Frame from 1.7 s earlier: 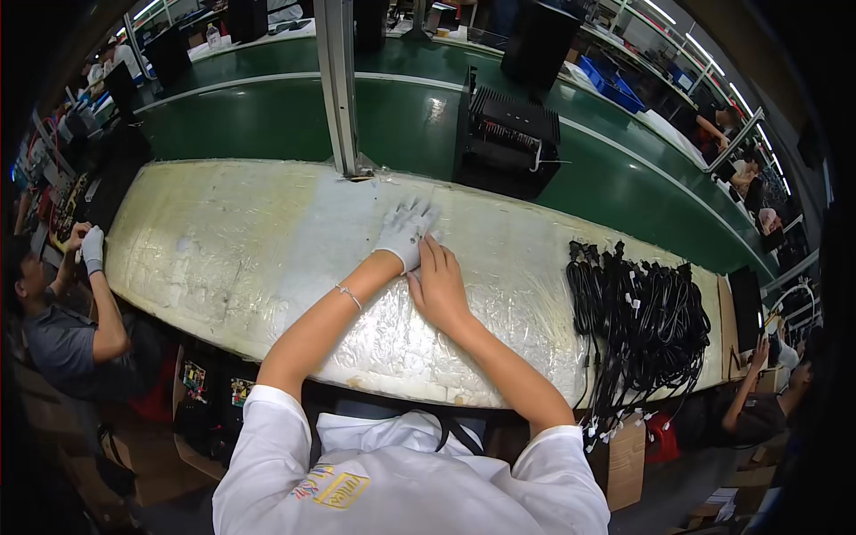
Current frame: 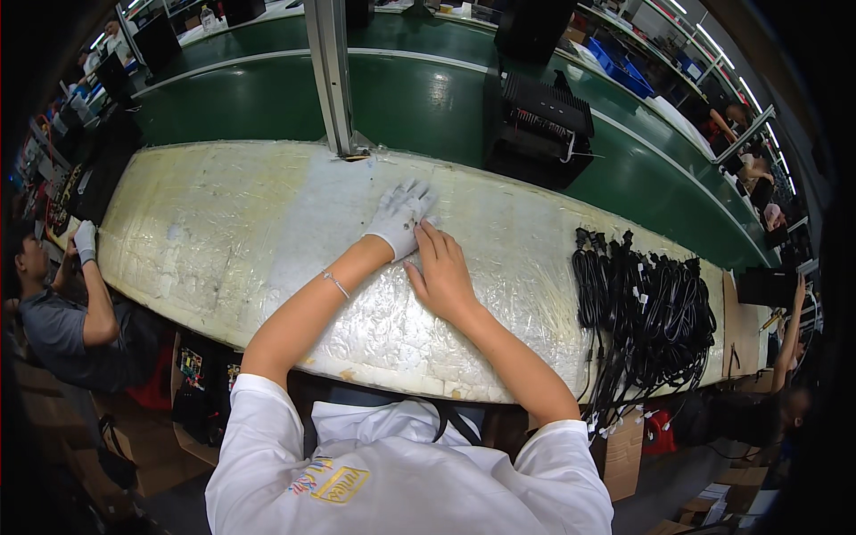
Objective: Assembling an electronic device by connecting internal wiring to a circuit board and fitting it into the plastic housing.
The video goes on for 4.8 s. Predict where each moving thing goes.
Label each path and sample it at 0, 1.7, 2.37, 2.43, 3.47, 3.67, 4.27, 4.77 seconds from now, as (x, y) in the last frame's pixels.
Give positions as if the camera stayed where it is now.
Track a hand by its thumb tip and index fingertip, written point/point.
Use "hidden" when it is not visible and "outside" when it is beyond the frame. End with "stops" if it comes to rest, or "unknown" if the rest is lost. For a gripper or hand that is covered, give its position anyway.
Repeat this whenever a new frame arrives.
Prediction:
black plastic housing with heat sinks: (107, 158) (107, 158) (107, 158) (107, 158) (192, 238) (201, 241) (281, 301) (439, 267)
black ribbed cover with circuit board: hidden hidden hidden hidden (157, 195) (168, 194) (249, 256) (444, 203)
left hand: (430, 220)/(431, 191) (432, 220)/(431, 193) (432, 221)/(432, 193) (433, 221)/(433, 194) (253, 206)/(236, 209) (274, 219)/(255, 222) (211, 276)/(199, 250) (402, 198)/(375, 164)

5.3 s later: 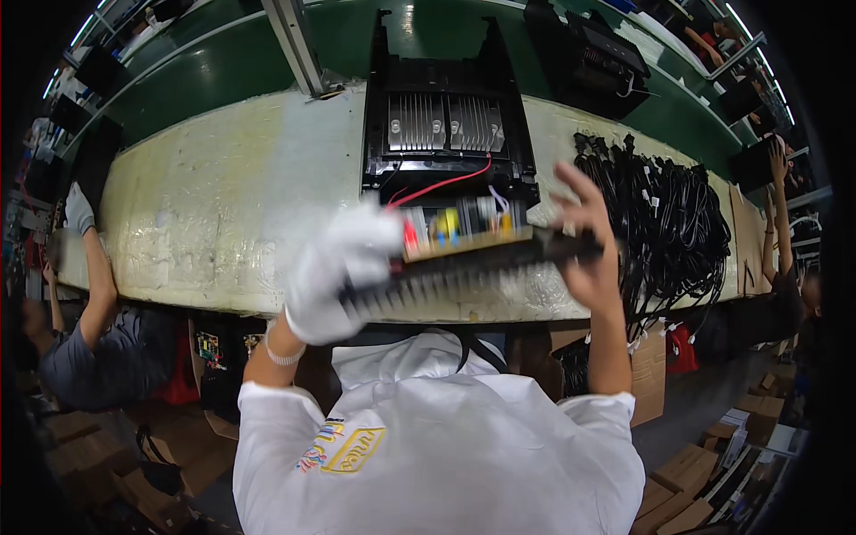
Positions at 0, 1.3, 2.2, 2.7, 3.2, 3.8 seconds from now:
black ribbed cover with circuit board: (465, 257) (449, 293) stops
bundled black power cord: hidden (511, 141) (498, 147) (491, 153) (480, 98) (482, 90)
left hand: (384, 268)/(370, 252) (540, 132)/(542, 135) (520, 69)/(504, 73) (496, 99)/(496, 99) (490, 86)/(471, 85) (469, 229)/(474, 225)
right hand: (536, 235)/(542, 200) (565, 225)/(550, 198) (491, 259)/(483, 254) (491, 264)/(492, 257) (529, 244)/(529, 237) (531, 210)/(532, 207)

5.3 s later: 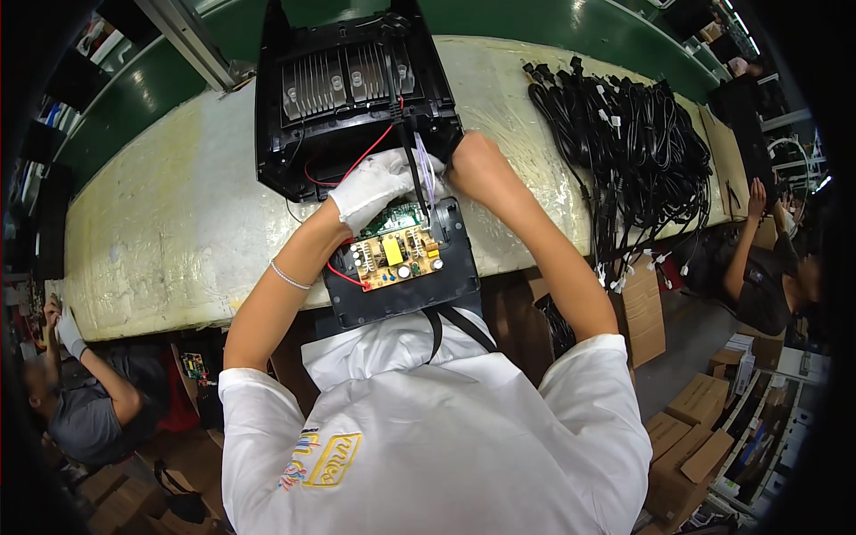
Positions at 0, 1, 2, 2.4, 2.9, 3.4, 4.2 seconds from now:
thin white cable tie: hidden (458, 167) (417, 164) (453, 174) (453, 167) stops
left hand: (431, 170)/(439, 170) (414, 177)/(408, 181) (407, 183)/(402, 178) (428, 180)/(450, 164) (418, 189)/(439, 166) stops
right hand: (453, 158)/(457, 154) (465, 169)/(464, 167) (444, 187)/(432, 177) (460, 179)/(460, 172) stops

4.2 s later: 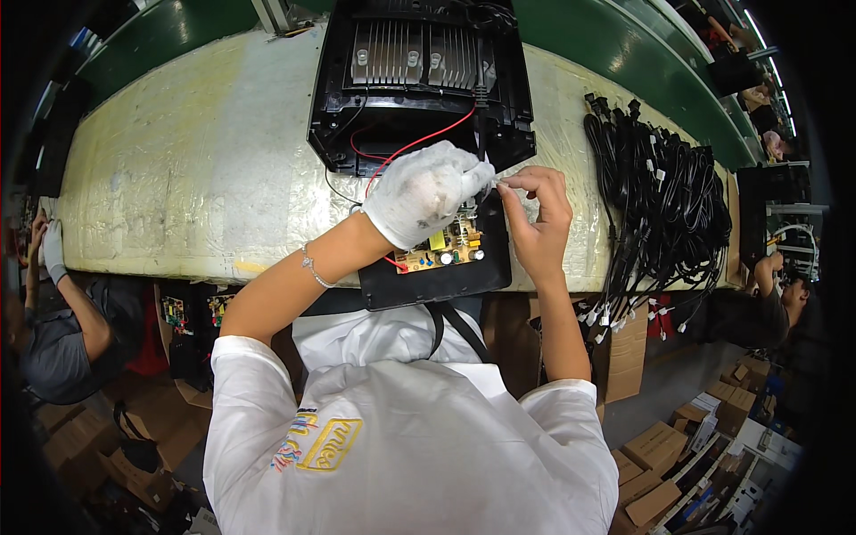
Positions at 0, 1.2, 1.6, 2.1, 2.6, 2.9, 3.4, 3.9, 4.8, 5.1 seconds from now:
black ribbed cover with circuit board: (436, 250) (436, 250) (436, 250) (436, 250) (436, 250) (436, 250) (453, 262) (439, 263) (459, 234) (462, 233)
left hand: (461, 186)/(494, 172) (494, 183)/(499, 181) (497, 178)/(474, 154) (506, 171)/(476, 164) (506, 173)/(472, 154) (441, 277)/(426, 236) (410, 333)/(428, 326) (441, 324)/(394, 220) (423, 221)/(411, 184) (423, 221)/(409, 184)
right hand: (505, 188)/(510, 182) (517, 183)/(519, 187) (543, 175)/(534, 181) (513, 164)/(523, 192) (516, 166)/(524, 190) (532, 184)/(542, 209) (402, 178)/(343, 189) (424, 178)/(426, 158) (464, 181)/(449, 172) (464, 179)/(443, 172)

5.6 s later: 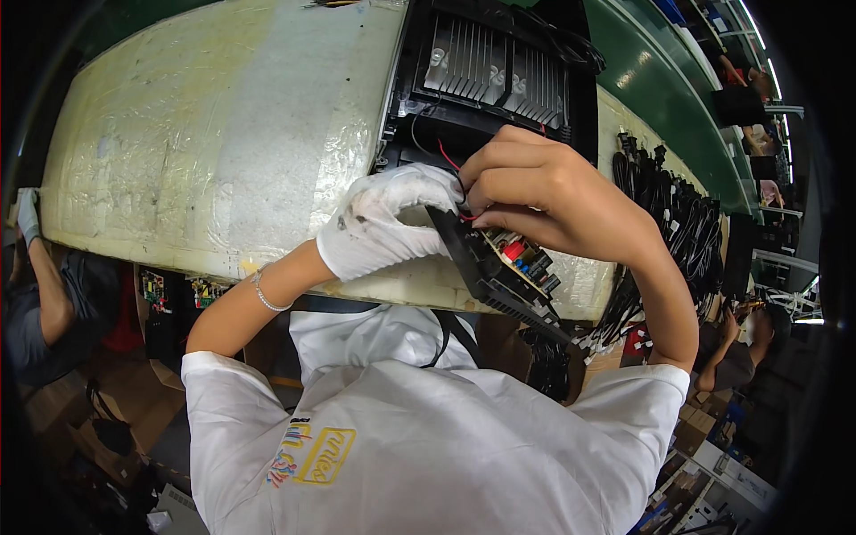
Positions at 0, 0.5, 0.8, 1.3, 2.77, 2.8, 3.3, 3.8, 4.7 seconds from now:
black ribbed cover with circuit board: (500, 274) (498, 278) (501, 281) (513, 281) (496, 295) (496, 296) (513, 299) (508, 289) (527, 283)
left hand: (449, 244)/(448, 209) (444, 241)/(445, 219) (441, 240)/(448, 219) (438, 246)/(447, 227) (422, 247)/(449, 233) (422, 247)/(449, 233) (432, 255)/(455, 233) (422, 252)/(445, 237) (423, 252)/(444, 240)
right hand: (490, 220)/(483, 205) (501, 231)/(485, 219) (509, 233)/(488, 218) (504, 237)/(495, 226) (513, 259)/(518, 240) (513, 259)/(516, 240) (503, 240)/(501, 216) (518, 232)/(516, 216) (579, 320)/(615, 298)

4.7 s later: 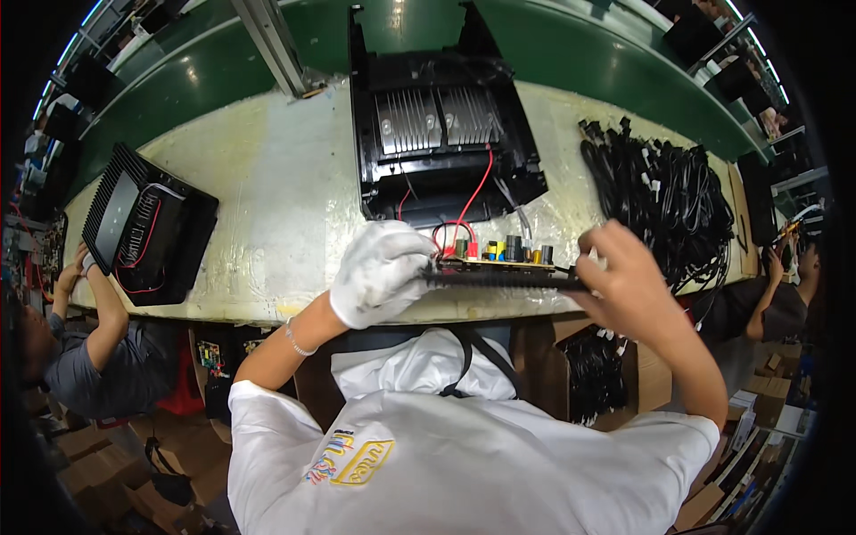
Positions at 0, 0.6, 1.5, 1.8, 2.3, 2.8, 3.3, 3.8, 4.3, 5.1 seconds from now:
black plastic housing with heat sinks: (441, 134) (441, 134) (491, 36) (514, 32) stops
black ribbed cover with circuit board: (502, 272) (436, 94) (495, 1) outside stops
black plastic housing with heat sinks: (163, 241) (163, 241) (163, 241) (163, 241) (193, 247) (391, 251) (417, 121) stops
black ribbed cover with circuit board: (118, 211) (118, 211) (118, 211) (118, 211) (150, 205) (393, 194) (418, 73) (425, 282) (443, 287) (453, 293)
left hand: (416, 269)/(421, 252) (385, 210)/(338, 114) (442, 21)/outside (252, 68)/(192, 34) (131, 256)/(128, 244) (322, 206)/(317, 180) (354, 117)/(337, 94) (361, 311)/(358, 284) (382, 355)/(383, 294) (371, 307)/(372, 268)
right hand: (569, 297)/(594, 264) (531, 202)/(529, 136) (499, 83)/(514, 89) (265, 187)/(243, 155) (247, 222)/(241, 209) (468, 298)/(477, 241) (501, 125)/(498, 84) (564, 256)/(566, 236) (660, 240)/(668, 241) (667, 225)/(687, 223)

